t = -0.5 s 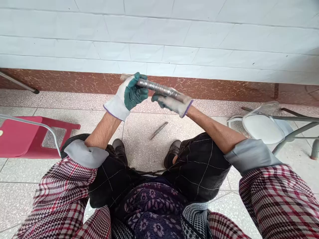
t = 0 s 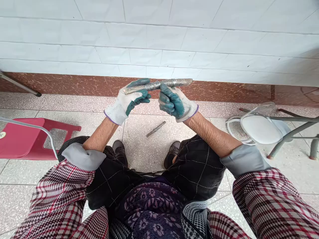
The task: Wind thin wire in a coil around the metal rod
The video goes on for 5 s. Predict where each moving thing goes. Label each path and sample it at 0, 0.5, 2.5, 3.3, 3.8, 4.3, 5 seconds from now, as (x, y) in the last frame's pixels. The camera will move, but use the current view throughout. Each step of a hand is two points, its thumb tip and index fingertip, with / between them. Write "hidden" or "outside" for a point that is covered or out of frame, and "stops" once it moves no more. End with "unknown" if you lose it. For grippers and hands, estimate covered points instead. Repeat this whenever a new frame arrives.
wire-wrapped metal rod: (159, 85) (156, 83) (166, 95) (119, 73) (155, 123) (152, 96) (158, 100)
left hand: (146, 92)/(146, 81) (155, 104)/(152, 107) (152, 109)/(151, 109) (120, 86)/(123, 84) (147, 131)/(146, 127) (147, 111)/(149, 111) (144, 110)/(145, 110)
right hand: (158, 85)/(166, 94) (153, 99)/(153, 102) (162, 114)/(159, 117) (156, 112)/(151, 113) (167, 101)/(163, 102) (158, 116)/(155, 119) (156, 115)/(156, 117)

